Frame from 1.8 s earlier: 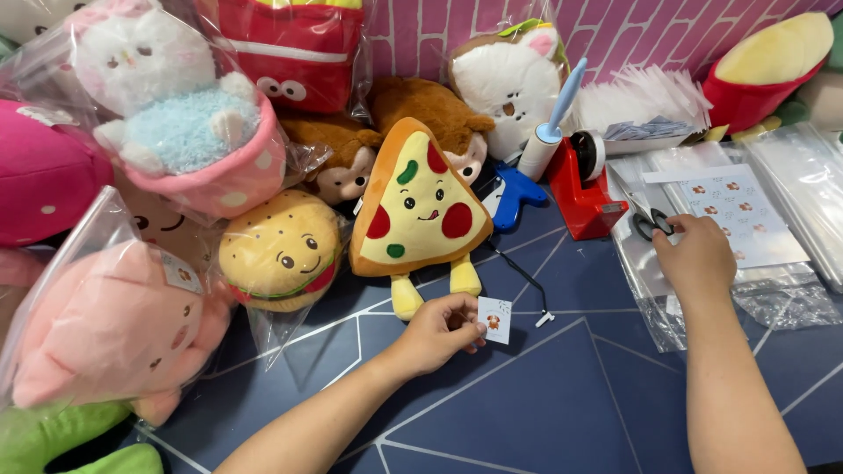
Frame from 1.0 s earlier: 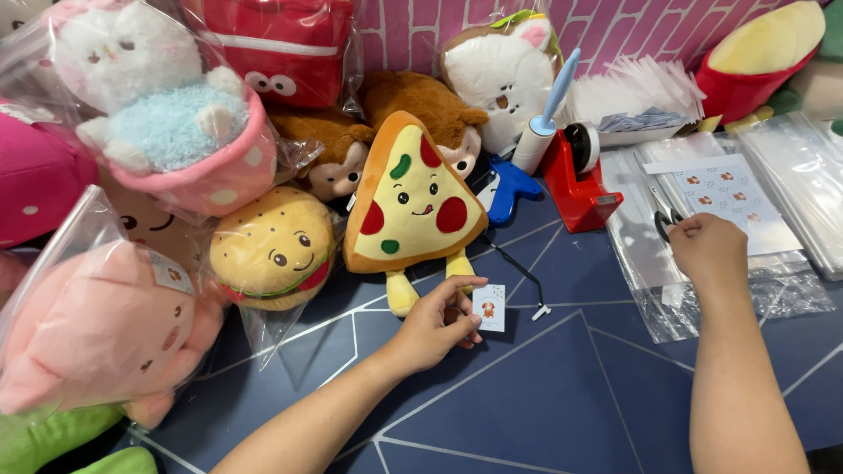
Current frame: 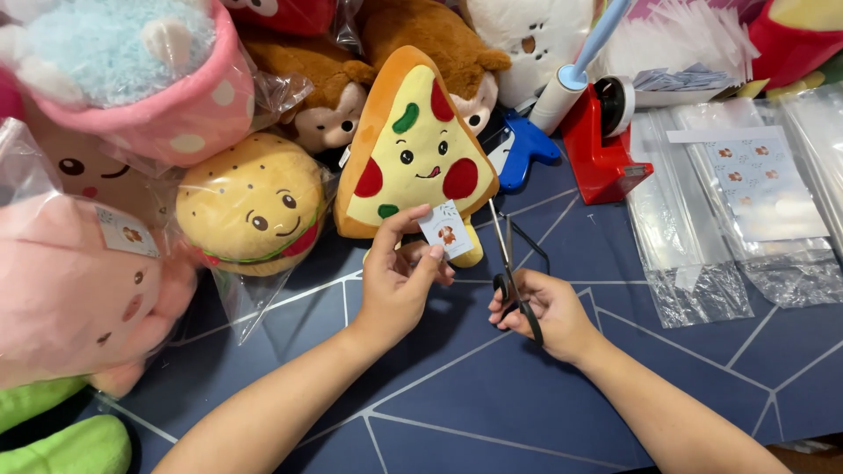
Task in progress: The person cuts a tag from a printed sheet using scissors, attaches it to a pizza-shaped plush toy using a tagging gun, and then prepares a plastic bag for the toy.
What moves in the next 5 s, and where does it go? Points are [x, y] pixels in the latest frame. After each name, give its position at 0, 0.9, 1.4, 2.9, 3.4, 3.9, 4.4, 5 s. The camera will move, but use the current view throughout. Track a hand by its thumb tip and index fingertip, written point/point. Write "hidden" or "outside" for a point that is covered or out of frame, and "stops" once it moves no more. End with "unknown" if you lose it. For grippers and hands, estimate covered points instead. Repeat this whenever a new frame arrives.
small light-blue printed tag: [447, 232] [458, 243] [457, 242] [455, 243] [455, 244] [459, 251] [479, 271] [479, 272]
black-handled scissors: [508, 276] [495, 291] [495, 289] [492, 290] [495, 289] [495, 294] [507, 300] [506, 302]
left hand: [432, 248]/[425, 209] [456, 263]/[440, 217] [454, 263]/[439, 217] [452, 263]/[438, 219] [454, 264]/[436, 221] [456, 269]/[440, 225] [477, 289]/[468, 247] [476, 290]/[467, 248]
right hand: [498, 319]/[496, 298] [484, 326]/[491, 318] [482, 327]/[492, 321] [482, 321]/[499, 329] [484, 319]/[503, 327] [486, 329]/[499, 325] [489, 323]/[500, 322] [488, 322]/[500, 323]

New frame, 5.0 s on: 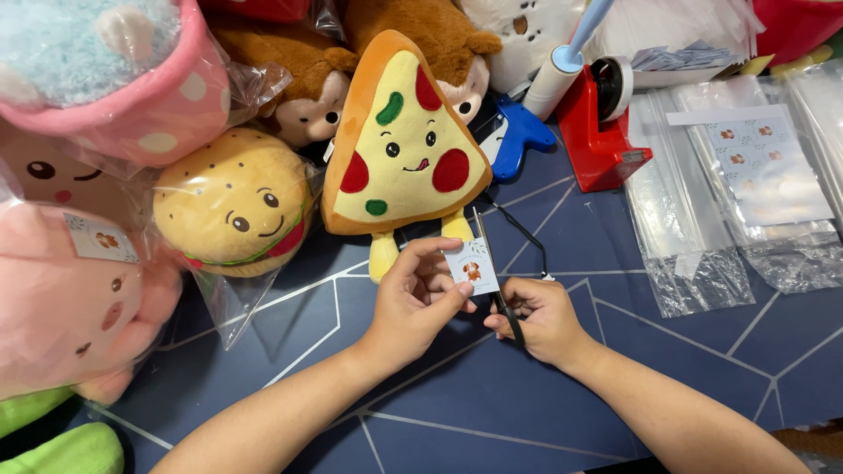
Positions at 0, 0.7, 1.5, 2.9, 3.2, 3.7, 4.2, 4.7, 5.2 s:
small light-blue printed tag: [470, 267] [457, 251] [493, 290] [452, 246] stops
black-handled scissors: [499, 296] [516, 271] [552, 269] [500, 285] stops
left hand: [467, 287]/[457, 243] [449, 269]/[431, 219] [476, 293]/[481, 277] [454, 265]/[432, 245] [458, 268]/[443, 247] [456, 270]/[443, 253] stops
right hand: [482, 318]/[494, 318] [493, 320]/[500, 301] [512, 287]/[523, 273] [487, 338]/[498, 321] [487, 337]/[498, 320] [486, 333]/[499, 323] [485, 330]/[496, 326] [483, 327]/[498, 328] [484, 323]/[498, 328]

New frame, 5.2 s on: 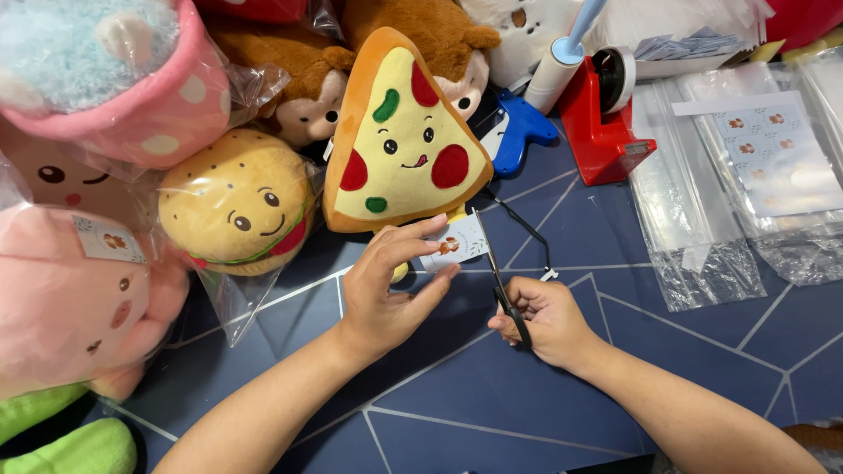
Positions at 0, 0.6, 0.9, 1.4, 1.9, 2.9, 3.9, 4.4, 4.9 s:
black-handled scissors: [499, 282] [497, 282] [499, 282] [499, 284] [504, 282] [495, 288] [498, 288] [496, 287] [524, 257]
right hand: [487, 318]/[502, 323] [486, 316]/[501, 320] [485, 314]/[503, 320] [485, 312]/[503, 322] [489, 320]/[499, 312] [484, 328]/[497, 321] [487, 321]/[500, 322] [485, 318]/[501, 325] [506, 280]/[516, 294]

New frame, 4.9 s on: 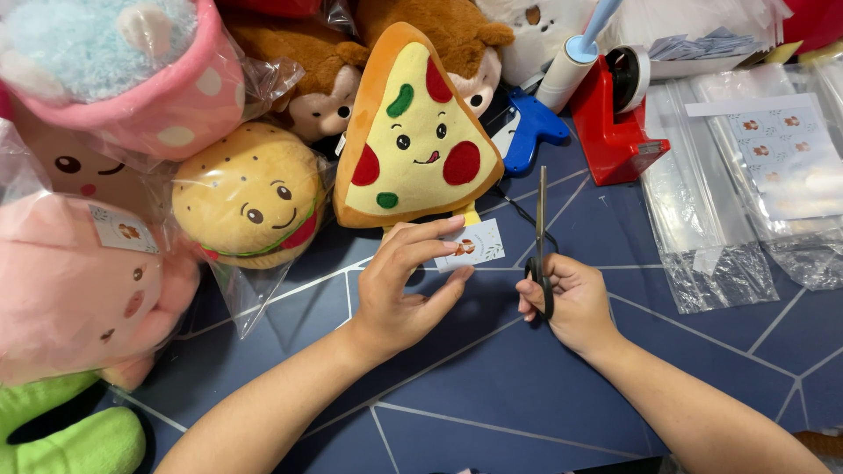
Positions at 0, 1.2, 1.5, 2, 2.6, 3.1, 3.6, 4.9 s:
small light-blue printed tag: [469, 245] [499, 321] [480, 305] [478, 300] [473, 293] [472, 279] [477, 282] [451, 240]
black-handled scissors: [540, 253] [613, 221] [608, 228] [603, 216] stops
blue tagging gun: [529, 128] [529, 128] [529, 128] [529, 128] [512, 118] [526, 135] [624, 203] [532, 253]
left hand: [468, 261]/[458, 246] [489, 323]/[507, 292] [483, 314]/[503, 274] [495, 306]/[504, 294] [484, 267]/[508, 284] [470, 264]/[507, 266] [476, 263]/[492, 246] [439, 221]/[458, 221]
right hand: [515, 278]/[526, 292] [607, 243]/[653, 247] [616, 251]/[619, 252] [564, 218]/[571, 211] [498, 123]/[534, 123] [509, 141]/[548, 132] [629, 213]/[648, 178] [522, 274]/[506, 271]

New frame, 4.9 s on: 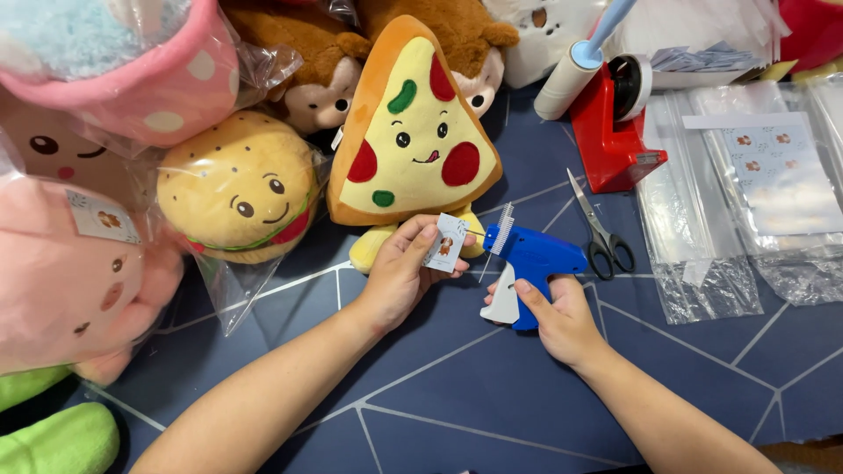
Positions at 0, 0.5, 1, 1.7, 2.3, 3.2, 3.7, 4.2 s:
small light-blue printed tag: [447, 244] [451, 248] [459, 248] [464, 245] [478, 257] [512, 252] [514, 249] [588, 216]
blue tagging gun: [531, 263] [533, 264] [535, 266] [536, 273] [530, 279] [571, 270] [574, 267] [644, 250]
pizza slice plush toy: [412, 137] [412, 137] [412, 137] [412, 137] [412, 137] [412, 137] [418, 140] [446, 177]
left hand: [435, 224]/[454, 224] [447, 234]/[462, 230] [461, 247]/[467, 228] [465, 255]/[466, 232] [483, 272]/[482, 244] [428, 237]/[432, 236] [401, 199]/[355, 135] [441, 234]/[359, 144]
right hand: [517, 282]/[500, 278] [513, 282]/[496, 279] [514, 284]/[497, 281] [508, 287]/[501, 293] [498, 296]/[489, 288] [532, 282]/[524, 265] [536, 276]/[527, 265] [593, 258]/[599, 233]

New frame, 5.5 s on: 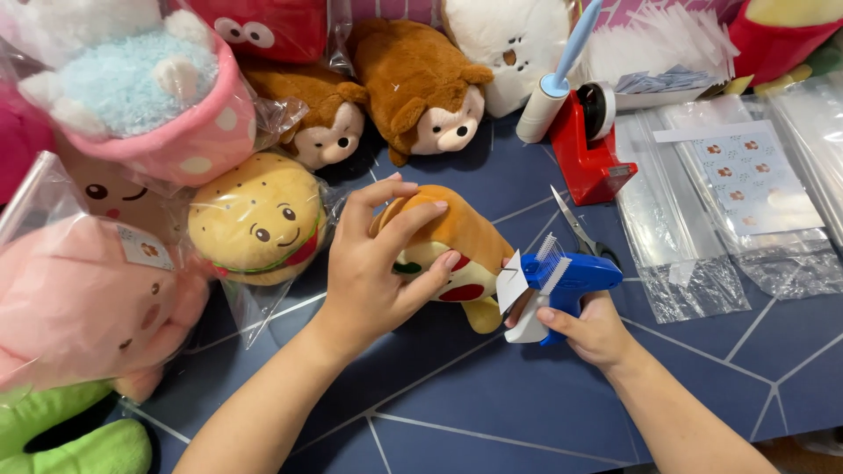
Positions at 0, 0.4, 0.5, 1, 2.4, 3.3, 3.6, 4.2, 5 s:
small light-blue printed tag: [511, 282] [529, 255] [532, 254] [543, 240] [482, 204] [484, 209] [491, 205] [483, 205] [471, 203]
blue tagging gun: [566, 283] [583, 264] [587, 263] [619, 252] [545, 213] [547, 223] [555, 219] [544, 217] [528, 218]
pizza slice plush toy: [445, 250] [458, 244] [448, 244] [454, 240] stops
left hand: [454, 250]/[442, 205] [457, 229]/[464, 198] [441, 217]/[446, 204] [429, 215]/[431, 194] [417, 199]/[447, 174] [441, 201]/[446, 190] [432, 193]/[440, 188] [432, 190]/[442, 186] [436, 195]/[442, 196]
right hand: [531, 308]/[518, 275] [543, 285]/[551, 256] [546, 283]/[553, 258] [581, 272]/[586, 250] [516, 229]/[519, 210] [508, 225]/[513, 213] [518, 222]/[523, 209] [510, 223]/[514, 213] [492, 224]/[495, 213]

